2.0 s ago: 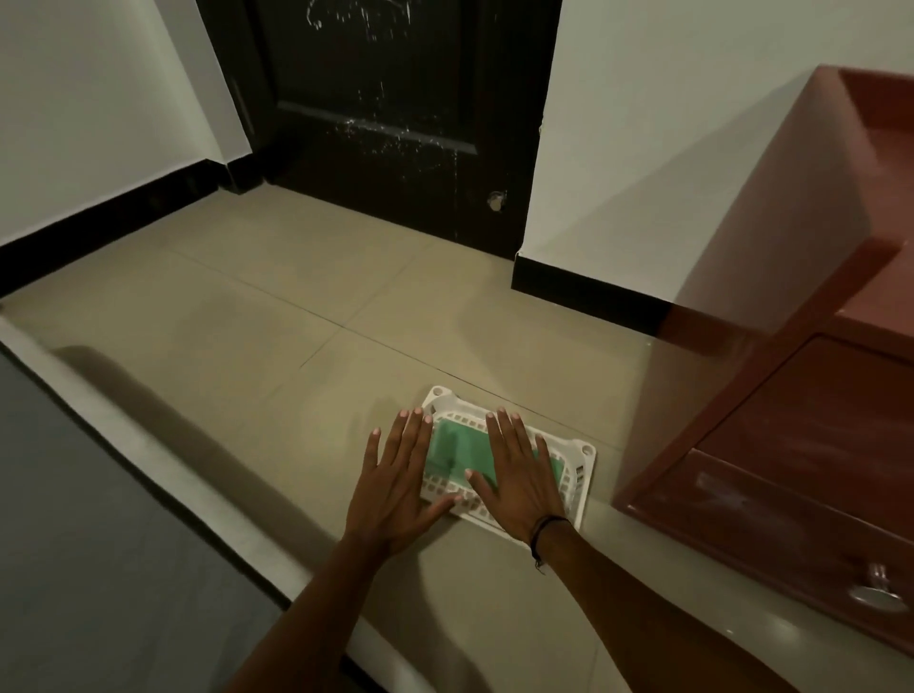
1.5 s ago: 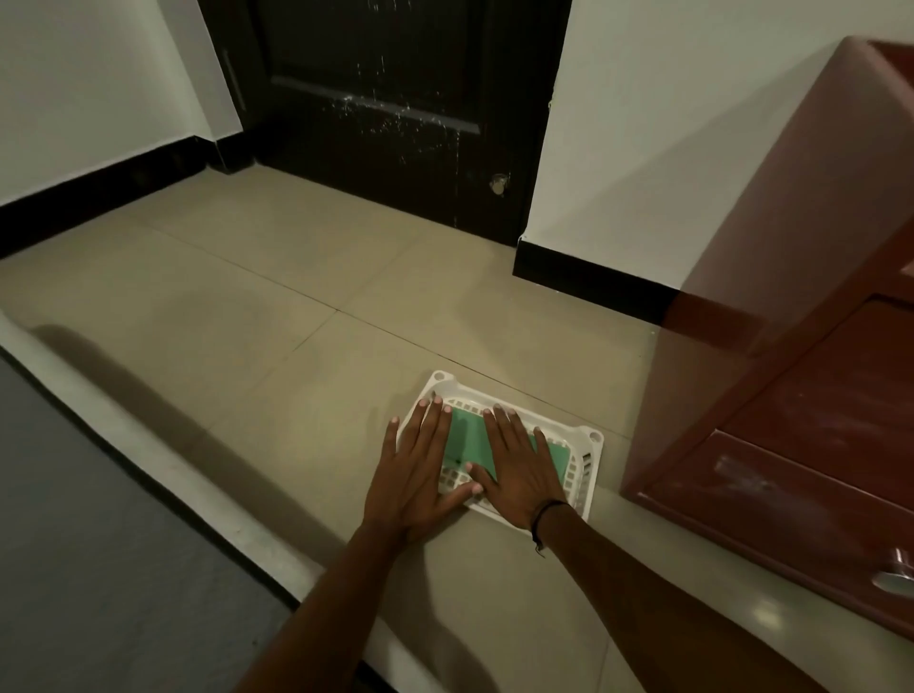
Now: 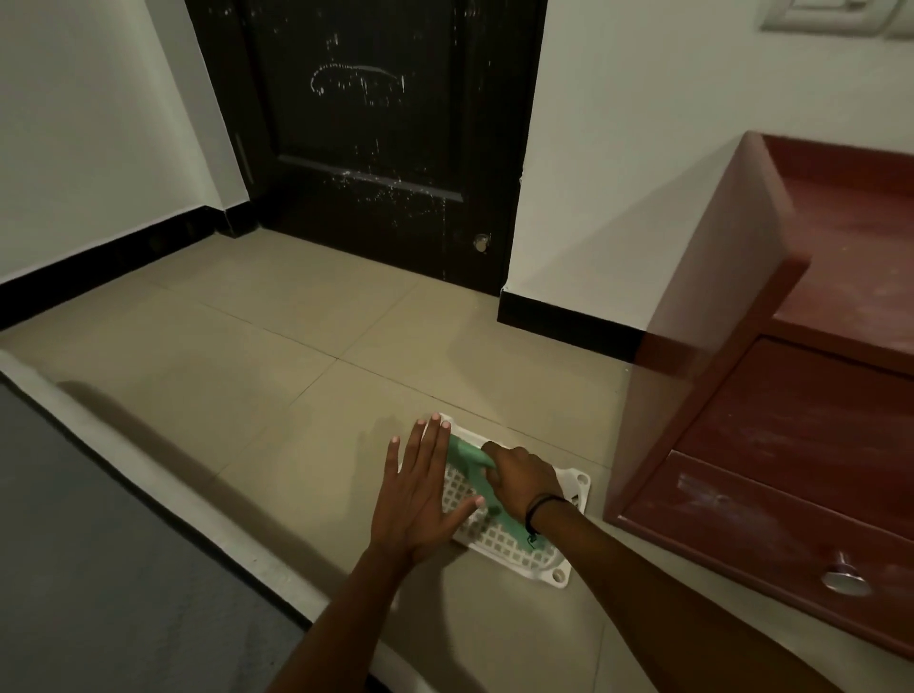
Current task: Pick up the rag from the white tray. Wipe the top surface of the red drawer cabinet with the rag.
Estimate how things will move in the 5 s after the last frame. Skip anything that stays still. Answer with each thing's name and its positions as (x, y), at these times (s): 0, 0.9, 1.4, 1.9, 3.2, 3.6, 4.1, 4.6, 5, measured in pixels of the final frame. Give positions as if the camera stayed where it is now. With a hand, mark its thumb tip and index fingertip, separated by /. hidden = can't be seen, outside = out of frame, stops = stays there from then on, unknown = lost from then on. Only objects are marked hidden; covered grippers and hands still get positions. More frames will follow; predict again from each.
green rag: (486, 489) outside outside outside (897, 241) outside (901, 238) (830, 192) (906, 253)
left hand: (479, 491)/(441, 423) (851, 84)/outside outside/(855, 102) (880, 217)/(803, 171) (903, 177)/(811, 153) outside/(811, 161) outside/(807, 161) outside/(811, 158) outside/(803, 162)
right hand: (491, 464)/(484, 448) outside outside (873, 293)/(842, 253) (814, 238)/(785, 212) (847, 313)/(803, 272) (811, 244)/(784, 204) (775, 183)/(762, 172) (813, 247)/(777, 224)

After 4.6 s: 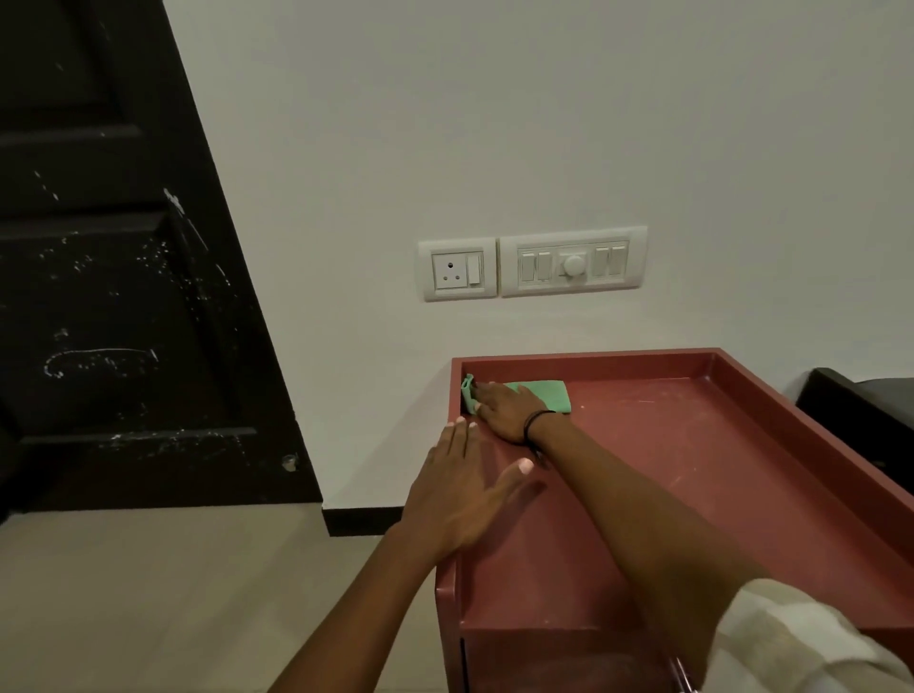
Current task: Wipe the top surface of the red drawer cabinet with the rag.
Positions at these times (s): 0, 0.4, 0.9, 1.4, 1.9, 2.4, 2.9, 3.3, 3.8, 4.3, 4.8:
green rag: (520, 396) (555, 482) (562, 594) (531, 421) (529, 418) (575, 563) (629, 569) (664, 526) (602, 403) (624, 435) (730, 573)
left hand: (526, 461)/(474, 418) (518, 451)/(469, 423) (521, 454)/(469, 425) (521, 456)/(482, 423) (507, 449)/(481, 424) (510, 453)/(472, 433) (566, 473)/(513, 430) (554, 516)/(536, 465) (564, 531)/(543, 466) (563, 527)/(539, 465) (567, 515)/(538, 467)
right hand: (478, 404)/(473, 387) (492, 503)/(471, 474) (509, 625)/(477, 573) (487, 439)/(469, 413) (486, 436)/(473, 410) (532, 590)/(500, 543) (587, 588)/(558, 532) (622, 540)/(599, 494) (572, 410)/(559, 394) (595, 445)/(575, 429) (693, 609)/(649, 554)

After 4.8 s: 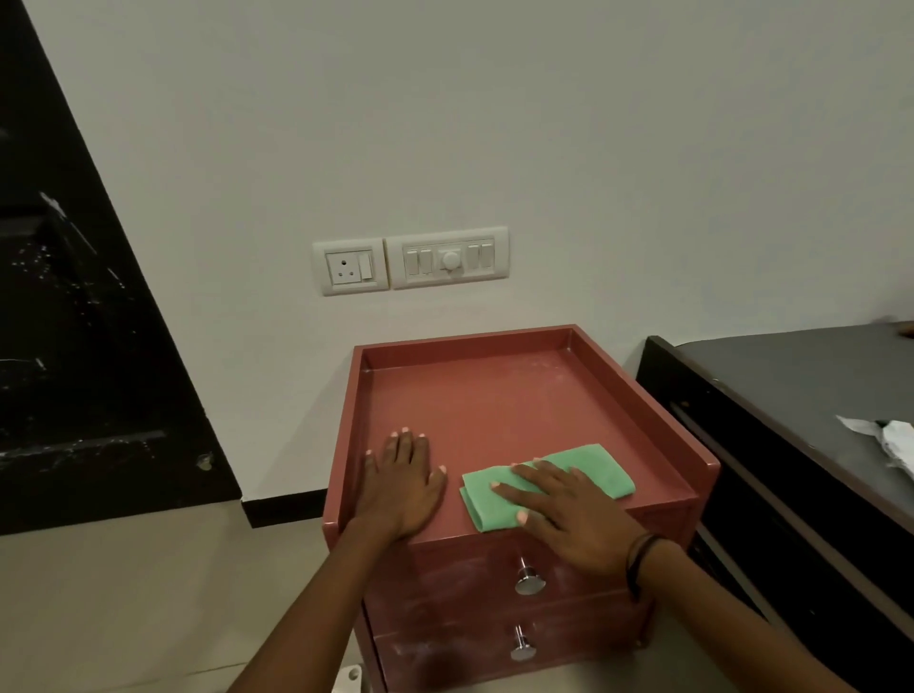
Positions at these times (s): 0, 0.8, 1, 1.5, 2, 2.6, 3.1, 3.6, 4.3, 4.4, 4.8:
green rag: (547, 484) (491, 371) (508, 408) (564, 501) (514, 389) (512, 398) (554, 476) (556, 396) (555, 394) (566, 419) (577, 429)
left hand: (440, 463)/(421, 430) (442, 460)/(423, 425) (441, 459)/(423, 427) (439, 462)/(420, 430) (440, 459)/(422, 425) (441, 459)/(424, 428) (462, 459)/(448, 431) (482, 449)/(469, 418) stops
right hand: (520, 512)/(496, 481) (467, 381)/(460, 371) (484, 421)/(470, 407) (542, 525)/(510, 493) (492, 399)/(478, 387) (488, 410)/(477, 396) (532, 495)/(511, 465) (541, 408)/(535, 390) (541, 392)/(551, 396) (547, 421)/(549, 417) (555, 441)/(556, 415)

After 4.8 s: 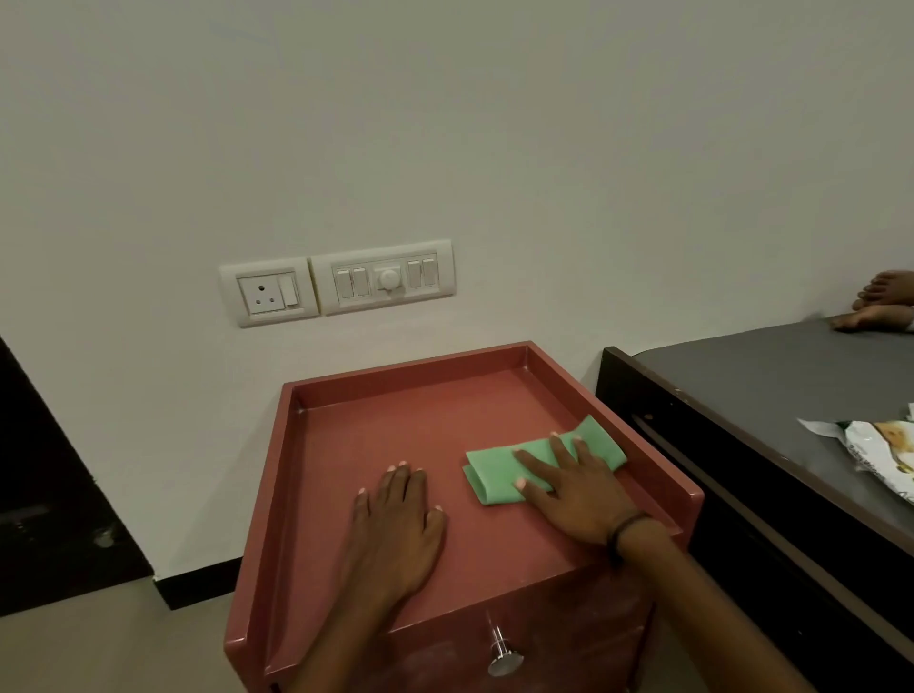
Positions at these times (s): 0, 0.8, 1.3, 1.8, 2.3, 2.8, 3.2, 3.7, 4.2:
green rag: (544, 462) (521, 417) (597, 519) (508, 399) (502, 404) (560, 526) (562, 533) (560, 543) outside
left hand: (436, 499)/(418, 458) (436, 500)/(420, 461) (435, 504)/(417, 465) (435, 498)/(416, 455) (436, 501)/(419, 461) (433, 527)/(418, 484) (425, 544)/(413, 498) (424, 545)/(412, 500) (430, 582)/(423, 544)
right hand: (521, 479)/(519, 446) (510, 431)/(508, 408) (588, 547)/(573, 495) (487, 406)/(496, 390) (473, 420)/(484, 396) (525, 560)/(528, 506) (516, 592)/(527, 509) (544, 586)/(525, 528) outside/(521, 667)

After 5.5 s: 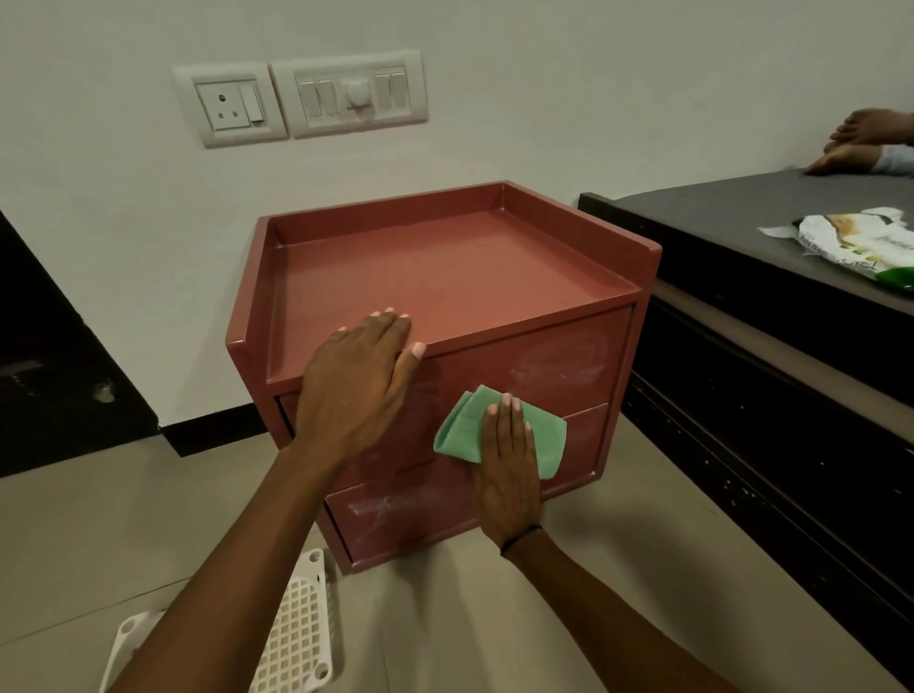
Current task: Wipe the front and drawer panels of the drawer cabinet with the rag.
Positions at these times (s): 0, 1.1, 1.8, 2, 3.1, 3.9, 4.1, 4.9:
green rag: (500, 432) (610, 410) (488, 414) (503, 427) (476, 494) (472, 493) (485, 484) (477, 491)
right hand: (482, 454)/(500, 402) (580, 428)/(619, 411) (475, 439)/(477, 392) (491, 454)/(489, 404) (471, 534)/(491, 485) (462, 529)/(488, 486) (458, 503)/(499, 476) (455, 500)/(493, 479)

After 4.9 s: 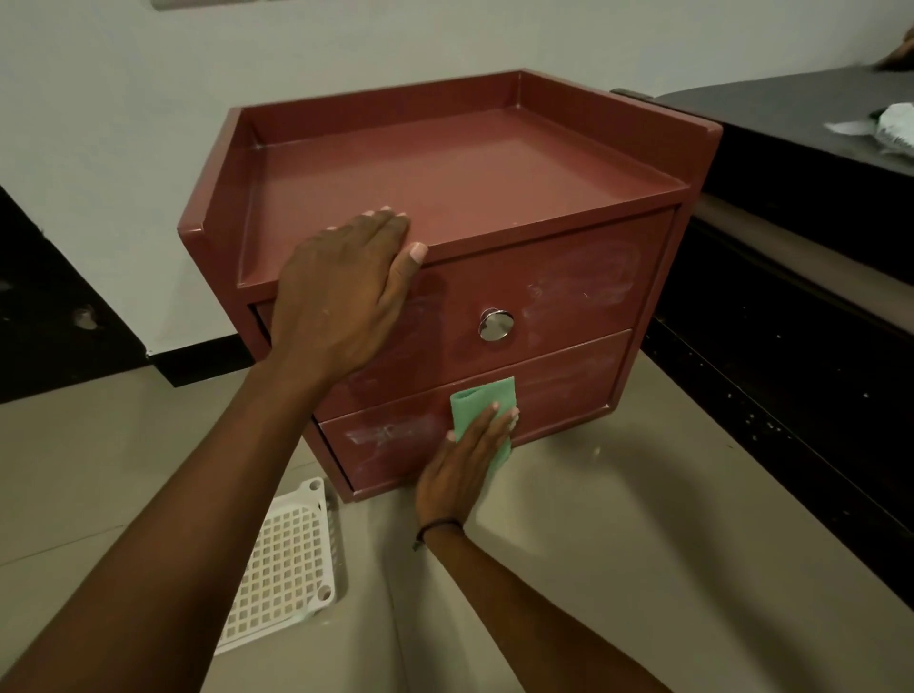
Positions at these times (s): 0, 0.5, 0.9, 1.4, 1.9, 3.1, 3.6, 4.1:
green rag: (484, 421) (496, 434) (577, 296) (602, 283) (555, 339) (618, 279) (420, 349) (445, 325)
left hand: (413, 243)/(398, 215) (417, 244)/(399, 216) (419, 242)/(404, 220) (417, 245)/(403, 220) (418, 241)/(402, 220) (419, 243)/(403, 217) (360, 217)/(372, 217) (287, 312)/(278, 251)
right hand: (461, 430)/(502, 409) (515, 408)/(521, 402) (546, 289)/(593, 268) (573, 273)/(617, 245) (528, 341)/(566, 307) (592, 300)/(629, 254) (350, 359)/(378, 297) (402, 325)/(450, 281)

